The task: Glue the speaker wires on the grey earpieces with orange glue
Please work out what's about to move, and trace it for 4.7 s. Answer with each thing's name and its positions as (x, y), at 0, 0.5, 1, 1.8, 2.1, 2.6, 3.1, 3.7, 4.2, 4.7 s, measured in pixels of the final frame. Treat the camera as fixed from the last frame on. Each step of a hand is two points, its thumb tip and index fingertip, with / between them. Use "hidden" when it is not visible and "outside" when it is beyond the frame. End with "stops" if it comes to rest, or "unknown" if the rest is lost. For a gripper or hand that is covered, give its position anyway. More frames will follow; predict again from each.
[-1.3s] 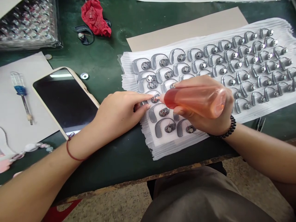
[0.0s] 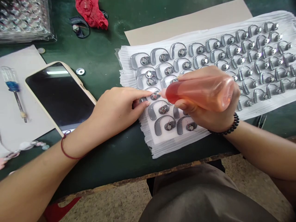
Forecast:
right hand: (171, 108)/(179, 91) (174, 105)/(181, 92) (176, 105)/(188, 92) (175, 102)/(180, 102) (174, 107)/(175, 101) (173, 104)/(180, 105) (176, 106)/(179, 95) (170, 117)/(176, 98) (175, 117)/(185, 94) (167, 118)/(178, 95)

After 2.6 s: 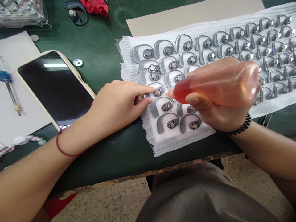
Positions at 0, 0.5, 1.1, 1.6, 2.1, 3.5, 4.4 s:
grey ear-hook earpiece: (155, 90) (155, 90) (155, 90) (155, 90) (155, 90) (184, 71) (239, 108)
left hand: (148, 99)/(156, 92) (147, 99)/(155, 92) (148, 100)/(155, 93) (148, 99)/(154, 93) (147, 100)/(155, 93) (186, 72)/(175, 76) (218, 119)/(204, 100)
right hand: (180, 99)/(185, 101) (182, 101)/(185, 90) (176, 113)/(182, 93) (181, 113)/(194, 88) (172, 114)/(184, 90) unknown

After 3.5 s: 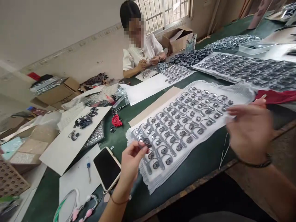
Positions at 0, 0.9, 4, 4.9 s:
orange glue squeeze bottle: (259, 104) (222, 112) (278, 107) hidden
grey ear-hook earpiece: (144, 142) (158, 152) (155, 147) hidden
dark metal tweezers: (224, 152) (224, 152) (224, 152) (133, 134)
left hand: (142, 144)/(142, 145) (157, 157)/(150, 151) (163, 144)/(162, 140) (149, 139)/(146, 131)
right hand: (225, 117)/(230, 106) (157, 153)/(152, 153) (277, 109)/(284, 102) unknown

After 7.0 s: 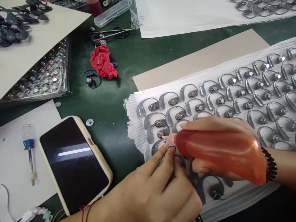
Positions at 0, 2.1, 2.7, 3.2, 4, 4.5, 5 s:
orange glue squeeze bottle: (218, 151) (237, 160) (225, 159) (226, 158) (232, 162) (231, 159) (230, 157)
dark metal tweezers: (186, 188) (184, 191) (184, 192) (171, 210) (100, 158) (102, 156) (101, 154)
left hand: (182, 187)/(184, 184) (185, 191)/(183, 184) (187, 192)/(183, 185) (169, 174)/(177, 169) (154, 140)/(154, 143) stops
right hand: (187, 174)/(186, 133) (194, 164)/(192, 135) (185, 162)/(190, 134) (189, 154)/(194, 134) (191, 159)/(199, 139) unknown

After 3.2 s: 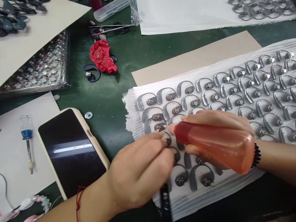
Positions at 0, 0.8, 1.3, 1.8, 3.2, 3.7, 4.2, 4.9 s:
orange glue squeeze bottle: (214, 143) (219, 145) (218, 143) (218, 142) hidden (210, 144) (243, 125) (209, 126)
dark metal tweezers: (164, 188) (100, 143) (101, 142) (101, 140) (107, 136) (111, 136) (133, 153) (164, 177)
left hand: (164, 159)/(171, 155) (151, 131)/(151, 132) (151, 130)/(150, 131) (150, 129)/(151, 131) stops

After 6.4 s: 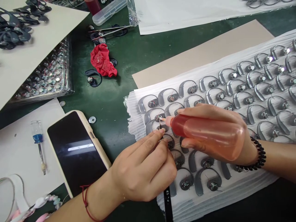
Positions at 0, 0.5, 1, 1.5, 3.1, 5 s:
orange glue squeeze bottle: (208, 134) (216, 134) (211, 131) (217, 131) (220, 132) (218, 134)
dark metal tweezers: (166, 184) (167, 185) (167, 184) hidden (118, 171) (109, 148)
right hand: (180, 147)/(183, 118) (180, 148)/(186, 115) (179, 144)/(184, 116) (184, 138)/(190, 117) (191, 138)/(191, 120) (186, 143)/(184, 120)

